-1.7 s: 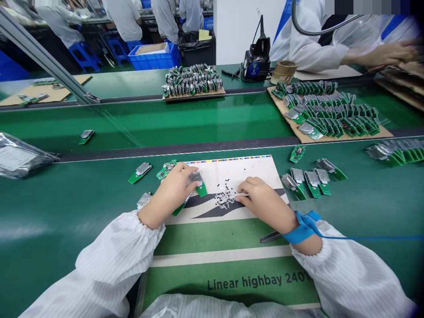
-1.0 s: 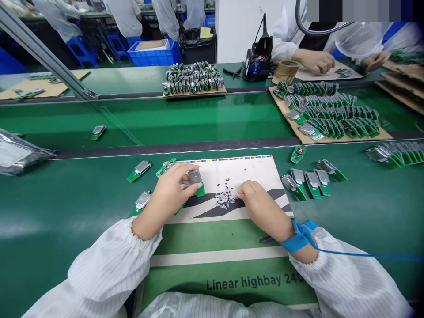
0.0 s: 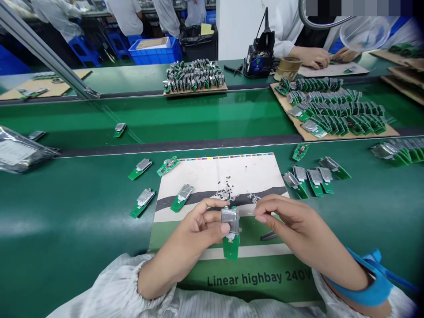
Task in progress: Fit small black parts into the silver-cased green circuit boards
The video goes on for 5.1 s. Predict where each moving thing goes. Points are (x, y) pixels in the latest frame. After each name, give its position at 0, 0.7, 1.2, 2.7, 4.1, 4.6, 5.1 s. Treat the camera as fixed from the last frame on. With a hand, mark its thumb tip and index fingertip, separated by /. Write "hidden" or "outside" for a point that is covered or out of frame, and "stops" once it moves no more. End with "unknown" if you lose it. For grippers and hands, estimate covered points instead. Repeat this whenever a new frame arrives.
silver-cased green circuit board: (231, 230) (239, 238) (238, 238) (240, 238) (266, 171) (272, 166) (279, 160)
silver-cased green circuit board: (119, 130) (119, 130) (119, 130) (119, 130) (119, 130) (211, 121) (211, 165)
left hand: (232, 224)/(227, 208) (250, 260)/(241, 237) (246, 262)/(241, 239) (249, 258)/(244, 241) (222, 143)/(219, 137) (212, 129)/(214, 119) (222, 172)/(220, 155)
right hand: (260, 213)/(256, 221) (257, 236)/(252, 242) (259, 241)/(249, 247) (258, 237)/(267, 230) (264, 162)/(265, 161) (256, 169)/(255, 165) (245, 189)/(241, 198)

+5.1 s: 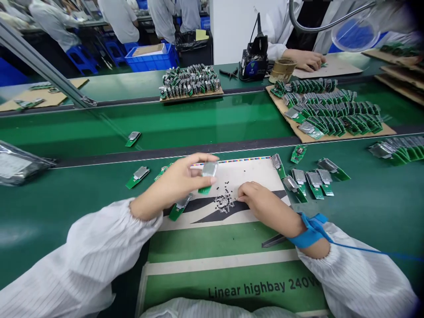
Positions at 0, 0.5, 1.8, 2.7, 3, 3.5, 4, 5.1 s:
silver-cased green circuit board: (208, 174) (230, 232) (245, 247) (246, 244) (246, 244) (249, 234) (274, 173) (269, 176)
silver-cased green circuit board: (133, 138) (133, 138) (133, 138) (133, 138) (133, 138) (133, 138) hidden (199, 192)
left hand: (219, 179)/(218, 162) (242, 236)/(241, 214) (259, 271)/(253, 246) (263, 271)/(255, 244) (262, 262)/(254, 241) (258, 248)/(253, 232) (228, 126)/(225, 118) (208, 200)/(211, 184)
right hand: (244, 195)/(241, 203) (262, 213)/(255, 211) (273, 242)/(273, 254) (265, 237)/(275, 226) (263, 230)/(269, 219) (257, 225)/(257, 209) (269, 165)/(266, 163) (234, 192)/(233, 199)

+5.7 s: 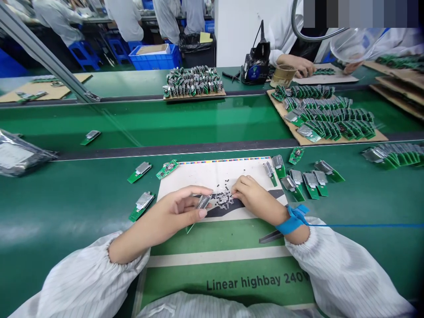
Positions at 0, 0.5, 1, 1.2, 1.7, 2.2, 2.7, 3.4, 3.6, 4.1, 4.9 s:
silver-cased green circuit board: (201, 206) (206, 211) (218, 218) (229, 226) (236, 227) (237, 228) (236, 228) (236, 226) (237, 226) (238, 224) (242, 226)
left hand: (209, 211)/(214, 196) (215, 218)/(216, 197) (232, 225)/(227, 205) (236, 223)/(237, 212) (247, 236)/(243, 225) (250, 242)/(241, 229) (248, 242)/(242, 229) (249, 245)/(245, 230) (250, 248)/(246, 231) (251, 246)/(247, 232) (250, 248)/(257, 232)
right hand: (234, 192)/(234, 198) (243, 188)/(242, 194) (251, 203)/(247, 207) (257, 210)/(252, 215) (260, 224)/(247, 223) (256, 227)/(254, 228) (257, 228)/(249, 236) (257, 230)/(250, 239) (258, 227)/(255, 238) (253, 225)/(267, 221) (256, 225)/(269, 214)

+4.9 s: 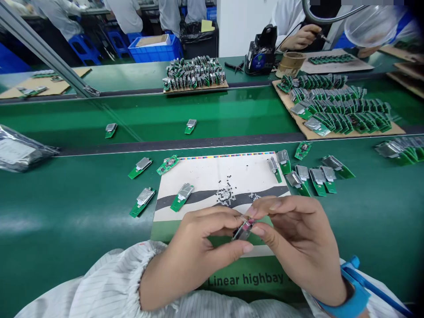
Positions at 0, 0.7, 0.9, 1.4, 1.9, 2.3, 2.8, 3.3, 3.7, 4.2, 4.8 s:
silver-cased green circuit board: (243, 230) (288, 190) (296, 179) (300, 193) stops
silver-cased green circuit board: (191, 126) (191, 126) (203, 125) (218, 123) (208, 203) (231, 221) (248, 231) (242, 229) (241, 229) hidden hidden
left hand: (252, 248)/(259, 231) (251, 160)/(245, 139) (225, 122)/(221, 110) (222, 130)/(221, 118) (221, 200)/(218, 188) (243, 226)/(231, 211) (260, 253)/(247, 232) (258, 253)/(249, 230) (260, 260)/(249, 232) (259, 252)/(251, 231) (259, 241)/(243, 219)
right hand: (259, 224)/(273, 214) (278, 186)/(280, 184) (288, 185)/(294, 186) (255, 193)/(255, 197) (244, 184)/(240, 191) (264, 198)/(257, 200) (268, 225)/(265, 233) (272, 235)/(261, 241) (264, 227)/(264, 249) (264, 224)/(279, 229) (257, 220)/(270, 214)

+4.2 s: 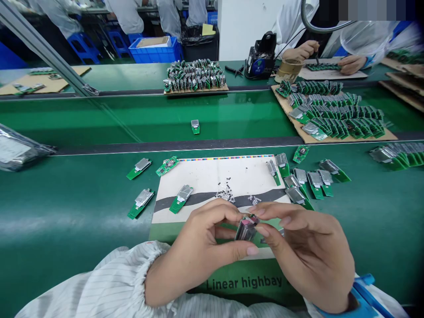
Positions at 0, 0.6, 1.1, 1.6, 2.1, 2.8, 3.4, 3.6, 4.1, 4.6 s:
silver-cased green circuit board: (246, 229) (247, 220) (280, 196) (271, 199) stops
silver-cased green circuit board: (195, 126) (195, 126) (217, 125) (226, 125) (219, 154) (233, 222) (246, 237) (249, 238) (251, 240) (250, 248)
left hand: (260, 255)/(252, 234) (260, 243)/(244, 222) (229, 118)/(224, 107) (227, 128)/(226, 117) (226, 158)/(222, 141) (239, 220)/(234, 204) (253, 246)/(249, 228) (254, 249)/(254, 233) (254, 256)/(259, 236) (257, 266)/(252, 244)
right hand: (265, 226)/(281, 232) (257, 222)/(271, 216) (285, 189)/(277, 184) (236, 203)/(238, 203) (241, 198)/(239, 205) (263, 203)/(251, 205) (268, 225)/(269, 222) (273, 229)/(275, 229) (274, 232)/(267, 235) (268, 241)/(254, 242)

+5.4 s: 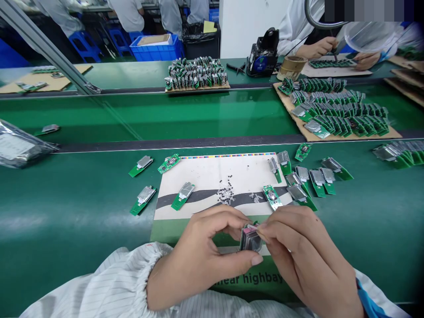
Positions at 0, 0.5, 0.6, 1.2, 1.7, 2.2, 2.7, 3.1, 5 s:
silver-cased green circuit board: (250, 239) (249, 237) (248, 237) (244, 236) (237, 247) (236, 266) outside outside (316, 209)
silver-cased green circuit board: (49, 129) (49, 129) (49, 129) (49, 129) (49, 129) (49, 129) (49, 129) (49, 129) (130, 115)
left hand: (263, 261)/(254, 238) (260, 257)/(255, 237) (258, 253)/(254, 236) (249, 244)/(253, 234) (238, 254)/(250, 248) (239, 267)/(254, 268) outside outside (152, 116)/(150, 110)
right hand: (267, 235)/(255, 236) (265, 240)/(251, 239) (265, 239)/(251, 239) (257, 236)/(254, 238) (247, 244)/(245, 250) (250, 263)/(244, 265) outside outside (316, 212)/(315, 206)

